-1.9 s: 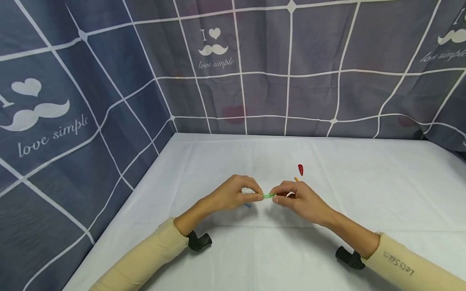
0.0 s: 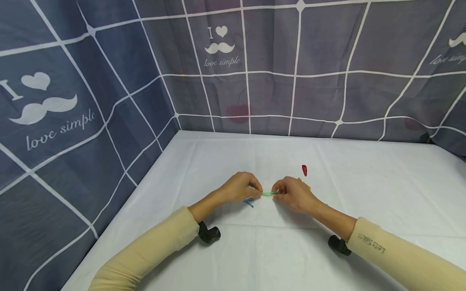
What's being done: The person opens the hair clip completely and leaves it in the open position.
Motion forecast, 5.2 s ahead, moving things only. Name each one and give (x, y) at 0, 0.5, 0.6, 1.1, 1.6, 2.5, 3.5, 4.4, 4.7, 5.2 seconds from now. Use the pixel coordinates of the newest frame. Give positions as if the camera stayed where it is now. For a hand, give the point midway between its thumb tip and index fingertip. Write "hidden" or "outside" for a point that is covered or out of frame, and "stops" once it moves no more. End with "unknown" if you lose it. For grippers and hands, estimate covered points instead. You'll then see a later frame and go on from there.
left hand: (260, 196) (259, 197) (259, 197) (259, 196) (260, 196) (276, 186) (301, 179) (299, 186) stops
right hand: (274, 198) (273, 199) (273, 199) (272, 199) (274, 199) (285, 184) (308, 186) (311, 189) stops

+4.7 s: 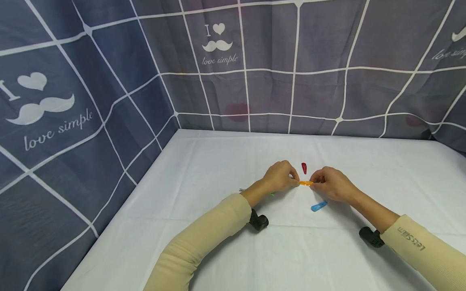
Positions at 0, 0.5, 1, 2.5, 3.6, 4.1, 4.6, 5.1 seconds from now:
orange hair clip: (306, 184) (305, 183) (299, 180) (281, 195) (279, 199) stops
left hand: (298, 185) (299, 185) (294, 181) (277, 200) (274, 205) (276, 207) (274, 207) (272, 206)
right hand: (311, 188) (311, 189) (305, 185) (285, 201) (282, 204) stops

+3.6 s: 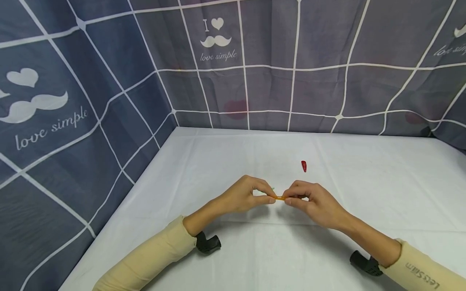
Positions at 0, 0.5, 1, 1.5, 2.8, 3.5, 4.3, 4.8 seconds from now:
orange hair clip: (280, 198) (281, 201) (279, 200) (278, 199) (267, 196) stops
left hand: (275, 204) (277, 207) (275, 206) (272, 205) (260, 201) stops
right hand: (283, 203) (285, 206) (283, 204) (282, 204) (272, 201) stops

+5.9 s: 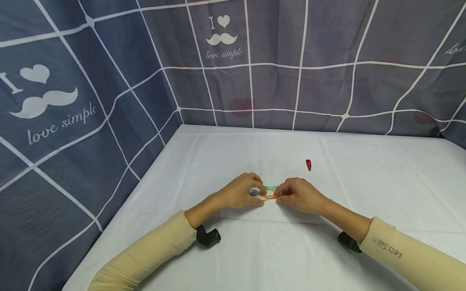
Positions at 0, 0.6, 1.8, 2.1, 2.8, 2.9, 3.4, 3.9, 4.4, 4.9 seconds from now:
left hand: (263, 202) (264, 203) (312, 202) (319, 206) (321, 208) (320, 208) stops
right hand: (275, 200) (276, 202) (322, 195) (329, 198) (329, 204) (329, 204) (331, 207) (333, 209) (331, 209) (329, 207)

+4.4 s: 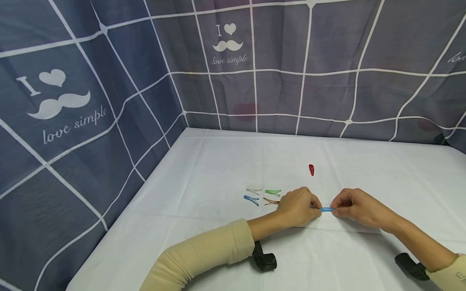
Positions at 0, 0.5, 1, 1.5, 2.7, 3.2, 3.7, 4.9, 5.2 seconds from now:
light blue hair clip: (326, 209) (325, 207) (313, 196) (292, 195) (290, 199) stops
left hand: (321, 214) (320, 213) (306, 199) (286, 200) (284, 205) (287, 204) (287, 207) stops
right hand: (334, 214) (332, 212) (318, 203) (297, 202) (293, 204) stops

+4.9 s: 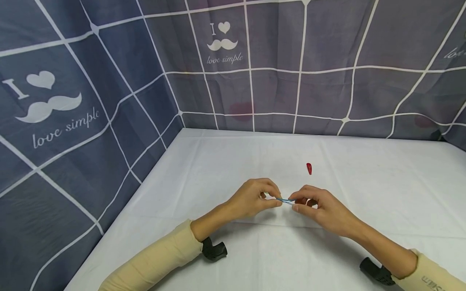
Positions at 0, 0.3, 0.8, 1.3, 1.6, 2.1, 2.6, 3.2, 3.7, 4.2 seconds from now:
light blue hair clip: (287, 201) (287, 201) (289, 195) (292, 189) (295, 191) stops
left hand: (281, 207) (280, 207) (283, 199) (285, 193) (287, 195) stops
right hand: (290, 207) (289, 206) (294, 200) (296, 191) (299, 194) (299, 197) stops

